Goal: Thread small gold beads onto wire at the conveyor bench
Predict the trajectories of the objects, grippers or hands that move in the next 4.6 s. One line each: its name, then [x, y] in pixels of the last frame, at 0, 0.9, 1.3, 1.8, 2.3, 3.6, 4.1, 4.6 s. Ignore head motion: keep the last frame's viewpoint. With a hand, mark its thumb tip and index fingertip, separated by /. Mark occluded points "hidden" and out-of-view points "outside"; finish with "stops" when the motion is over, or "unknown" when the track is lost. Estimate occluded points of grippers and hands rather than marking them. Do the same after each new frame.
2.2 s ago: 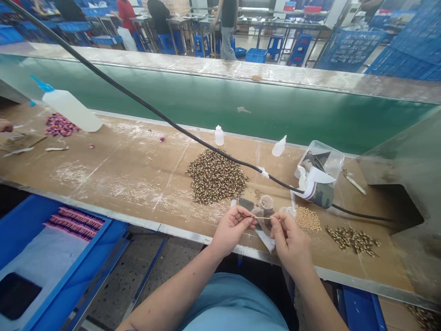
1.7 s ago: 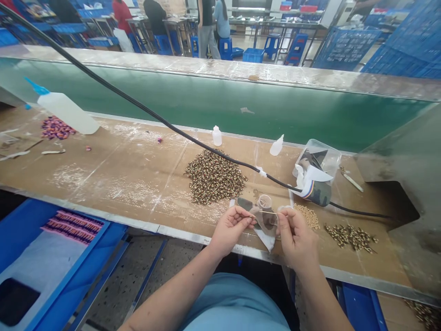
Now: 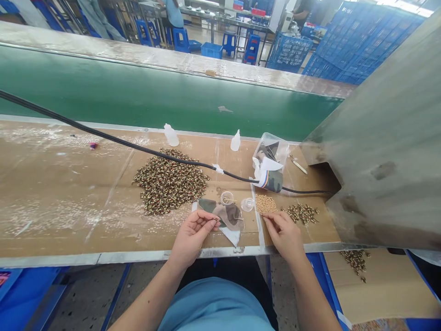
left hand: [217, 220]/[213, 220] [218, 221]/[214, 221] [217, 220]/[213, 221] [228, 223]/[222, 224] stops
right hand: [268, 218]/[262, 217] [268, 218]/[264, 220] [264, 218]/[261, 220] [262, 219]/[260, 221] [235, 227]/[232, 226] [228, 225]/[227, 227] stops

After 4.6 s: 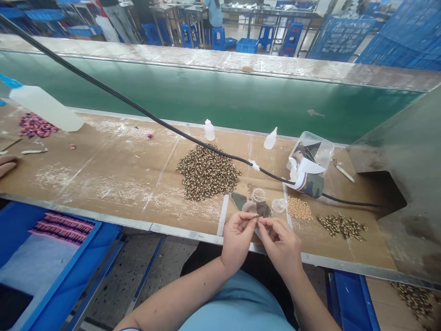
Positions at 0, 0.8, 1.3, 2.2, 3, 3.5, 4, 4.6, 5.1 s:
left hand: [258, 220]/[253, 218] [259, 219]/[252, 218] [259, 221]/[254, 221] [261, 219]/[252, 219] [263, 225]/[255, 223] stops

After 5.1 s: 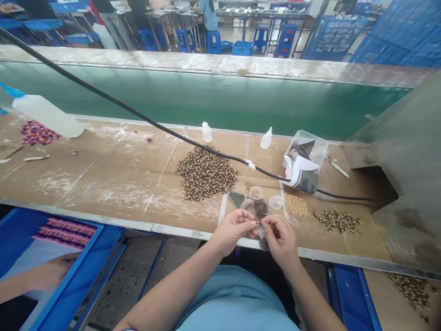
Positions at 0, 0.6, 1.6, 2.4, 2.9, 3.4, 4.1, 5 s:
small gold bead: [258, 221] [257, 222] [256, 220] [259, 231] [269, 243] [267, 221] [267, 221] [267, 225]
left hand: [260, 222]/[252, 220] [261, 223]/[252, 220] [260, 226]/[251, 221] [258, 235]/[253, 232] [260, 252]/[262, 248] [267, 224]/[262, 222] [267, 225]/[263, 222] [266, 228]/[263, 226]
right hand: [265, 224]/[262, 225] [264, 224]/[260, 227] [264, 230]/[256, 221] [264, 241]/[260, 237] [275, 256]/[270, 249] [282, 234]/[279, 234] [292, 240]/[288, 240] [258, 252]/[255, 247]

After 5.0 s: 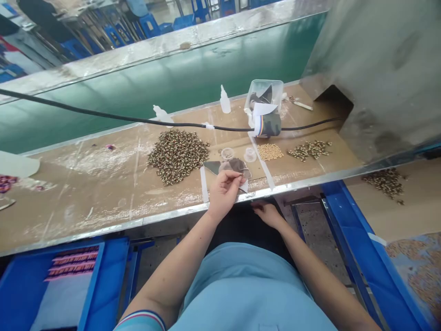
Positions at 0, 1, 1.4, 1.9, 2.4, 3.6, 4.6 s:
small gold bead: [242, 175] [240, 174] [241, 174] [240, 175] [239, 174] [231, 167] [230, 168]
left hand: [241, 177]/[239, 177] [239, 177]/[237, 177] [240, 178]/[238, 177] [239, 178]/[238, 177] [239, 176]/[237, 177] [231, 167]/[228, 172] [229, 168]/[226, 170]
right hand: [255, 209]/[251, 206] [275, 204]/[277, 203] [283, 205]/[284, 205] [281, 206]/[283, 210] [284, 166]/[288, 172] [256, 166]/[256, 171] [235, 175]/[233, 176]

